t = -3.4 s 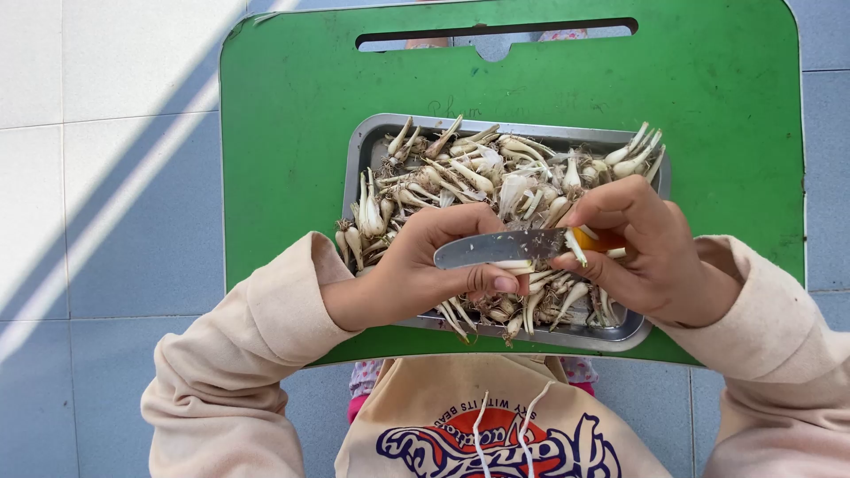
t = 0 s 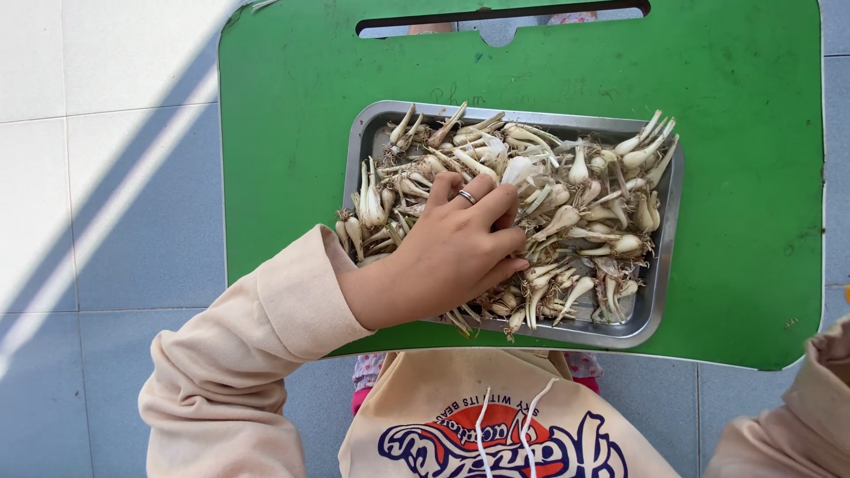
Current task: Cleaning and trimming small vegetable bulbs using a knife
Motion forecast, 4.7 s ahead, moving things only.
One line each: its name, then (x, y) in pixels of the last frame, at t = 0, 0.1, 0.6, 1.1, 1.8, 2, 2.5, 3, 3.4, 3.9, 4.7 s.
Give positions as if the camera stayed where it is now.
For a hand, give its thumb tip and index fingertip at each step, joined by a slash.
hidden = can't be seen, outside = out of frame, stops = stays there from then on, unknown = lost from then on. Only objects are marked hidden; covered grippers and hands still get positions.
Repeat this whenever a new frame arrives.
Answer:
knife with yellow handle: hidden (773, 195) (574, 193) (562, 202) (587, 194) (607, 215) (566, 255) (543, 250) (550, 221) (543, 252) (609, 169)
plump cream bulb with stem: (560, 220) (560, 220) (560, 220) (560, 220) (586, 231) (601, 259) (557, 220) (557, 203) (552, 217) (544, 212) (538, 224)
left hand: (527, 258)/(505, 249) (529, 252)/(505, 248) (521, 257)/(517, 256) (494, 259)/(513, 256) (522, 294)/(505, 283) (537, 262)/(532, 254) (528, 251)/(545, 223) (519, 236)/(535, 204) (535, 259)/(564, 161) (534, 258)/(564, 179) (532, 265)/(561, 179)
right hand: (814, 257)/(792, 229) (700, 242)/(704, 207) (571, 231)/(576, 181) (566, 232)/(579, 193) (595, 238)/(602, 196) (607, 266)/(610, 222) (591, 281)/(588, 183) (569, 261)/(538, 221) (592, 231)/(555, 203) (579, 258)/(537, 230) (642, 203)/(620, 158)

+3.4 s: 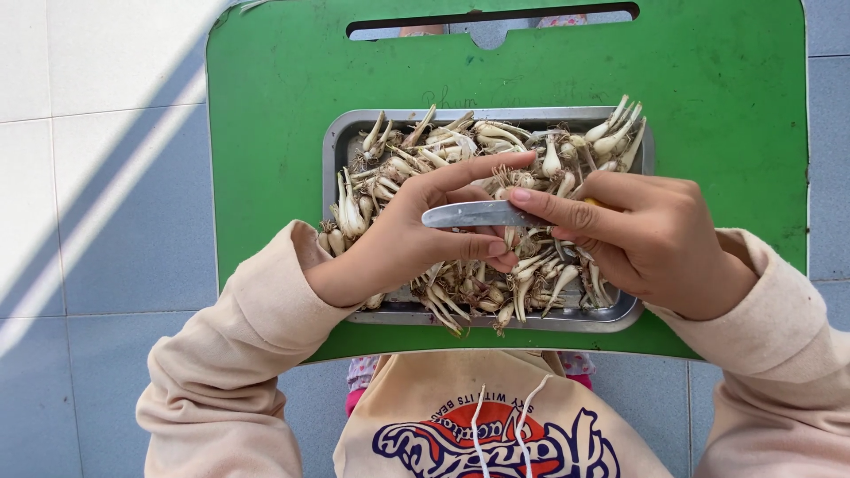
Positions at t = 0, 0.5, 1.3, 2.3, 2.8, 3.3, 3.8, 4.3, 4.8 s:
knife with yellow handle: (521, 212) (516, 243) (572, 160) (499, 215) (586, 139) (506, 230) (502, 219) (501, 233) (493, 227)
plump cream bulb with stem: (510, 202) (500, 197) (495, 208) (475, 190) (491, 205) (477, 195) (475, 195) (485, 196) (482, 201)
left hand: (506, 247)/(530, 155) (504, 246)/(530, 172) (501, 253)/(527, 171) (495, 226)/(511, 176) (497, 242)/(519, 171) (491, 218)/(508, 171) (492, 227)/(503, 198) (492, 218)/(506, 161) (498, 233)/(508, 196)
right hand: (562, 221)/(524, 195) (553, 248)/(508, 221) (605, 191)/(582, 149) (543, 224)/(504, 201) (608, 182)/(591, 135) (534, 244)/(502, 196) (548, 233)/(505, 203) (534, 255)/(513, 194) (539, 253)/(507, 211)

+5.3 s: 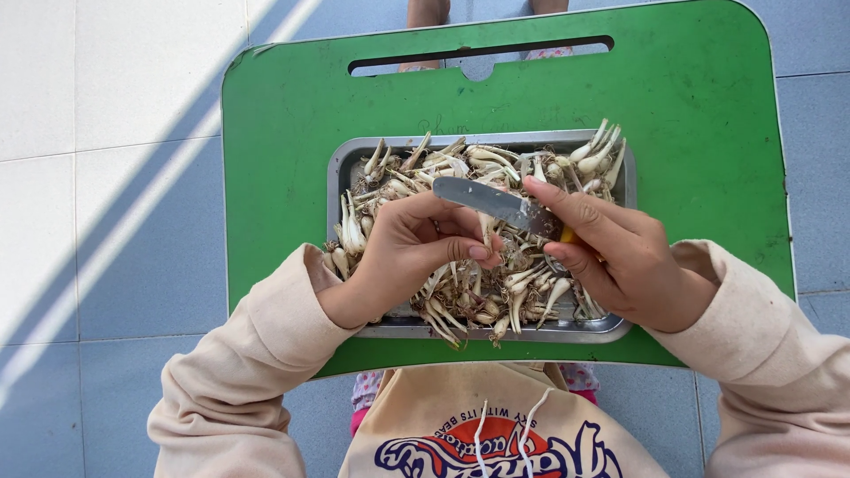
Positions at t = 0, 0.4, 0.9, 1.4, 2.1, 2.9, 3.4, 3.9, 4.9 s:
knife with yellow handle: (521, 212) (490, 257) (508, 213) (491, 260) (504, 210) (506, 236) (506, 239) (500, 250) (500, 258)
plump cream bulb with stem: (486, 223) (491, 224) (498, 235) (495, 227) (497, 233) (496, 219) (491, 221) (495, 230) (499, 239)
left hand: (485, 250)/(494, 208) (487, 240)/(507, 198) (488, 260)/(500, 222) (485, 258)/(487, 206) (503, 262)/(502, 226) (488, 244)/(497, 210) (480, 233)/(500, 210) (484, 233)/(501, 217) (489, 239)/(503, 225)
right hand: (554, 250)/(540, 184) (533, 276)/(508, 222) (555, 240)/(529, 204) (532, 270)/(512, 215) (547, 240)/(518, 207) (546, 254)/(525, 193) (544, 255)/(517, 201) (540, 263)/(511, 216) (542, 268)/(515, 228)

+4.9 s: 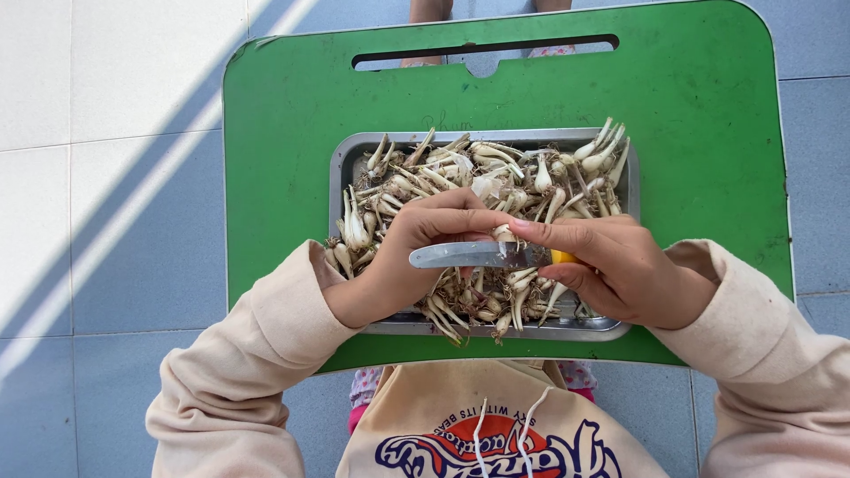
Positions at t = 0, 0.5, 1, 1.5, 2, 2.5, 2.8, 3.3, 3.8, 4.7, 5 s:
knife with yellow handle: (505, 254) (497, 260) (495, 262) (497, 265) (508, 265) (497, 263) (488, 262) (487, 269) (540, 241) (506, 278) (500, 279)
plump cream bulb with stem: (503, 235) (505, 239) (508, 240) (511, 249) (508, 244) (505, 243) (505, 243) (514, 251) (508, 252) (509, 261) (509, 262)
left hand: (494, 235)/(508, 221) (501, 240)/(516, 225) (504, 245)/(519, 230) (509, 248)/(522, 236) (495, 247)/(517, 227) (493, 246)/(513, 225) (499, 255)/(517, 229) (509, 260)/(532, 242) (497, 245)/(515, 243) (501, 262)/(531, 256) (505, 253)/(527, 256)
right hand: (546, 265)/(520, 224) (536, 266)/(515, 234) (534, 267)/(523, 240) (540, 271)/(535, 248) (563, 275)/(519, 227) (551, 272)/(517, 234) (538, 272)/(512, 239) (536, 282)/(529, 252) (578, 269)/(573, 221) (553, 294)/(537, 264) (551, 286)/(536, 263)

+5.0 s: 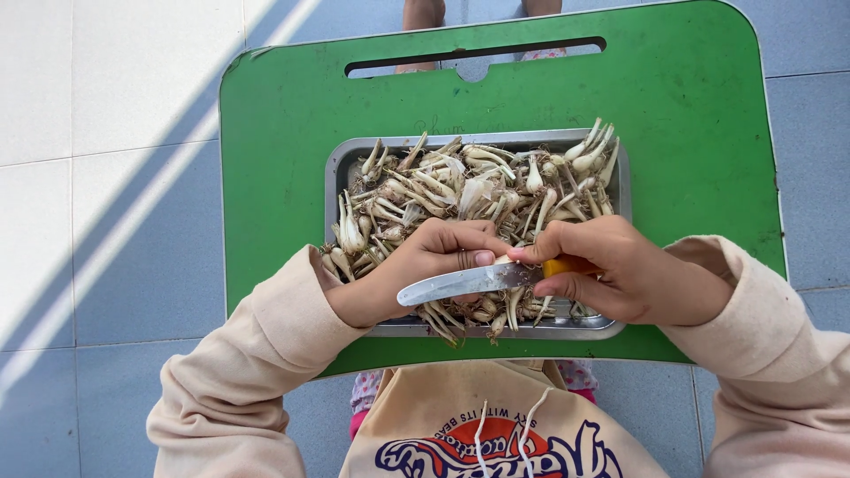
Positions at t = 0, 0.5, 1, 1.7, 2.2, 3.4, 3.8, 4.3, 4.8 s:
knife with yellow handle: (494, 278) (509, 266) (495, 242) (518, 227) (509, 241) (496, 245) (484, 276) (490, 279) (489, 252)
plump cream bulb with stem: (502, 260) (500, 243) (497, 227) (499, 237) (500, 228) hidden (492, 233) (488, 227) (488, 222)
left hand: (498, 252)/(520, 255) (485, 236)/(510, 229) (485, 234)/(503, 220) (490, 238)/(508, 229) (490, 231)/(502, 220) (494, 241)/(504, 227) (488, 243)/(491, 222) (485, 240)/(484, 219) (478, 226)/(487, 204)
right hand: (543, 284)/(528, 262) (547, 279)/(523, 220) (536, 254)/(505, 223) (555, 255)/(544, 216) (540, 262)/(521, 212) (537, 264)/(510, 224) (521, 282)/(487, 238) (532, 278)/(493, 244) (538, 261)/(499, 239)

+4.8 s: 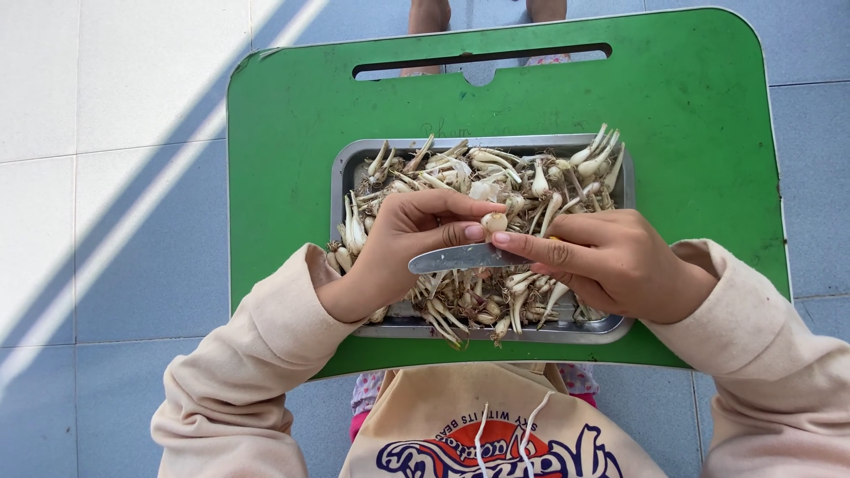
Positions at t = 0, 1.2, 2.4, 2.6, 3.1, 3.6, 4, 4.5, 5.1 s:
knife with yellow handle: (494, 255) (487, 279) (487, 278) (487, 279) (486, 268) (490, 269) (494, 248) stops
right hand: (543, 264)/(505, 242) (536, 278)/(491, 261) (535, 280)/(488, 254) (535, 278)/(489, 257) (533, 274)/(492, 257) (539, 270)/(492, 244) (551, 260)/(502, 242) (550, 262)/(498, 245) (542, 261)/(492, 241)

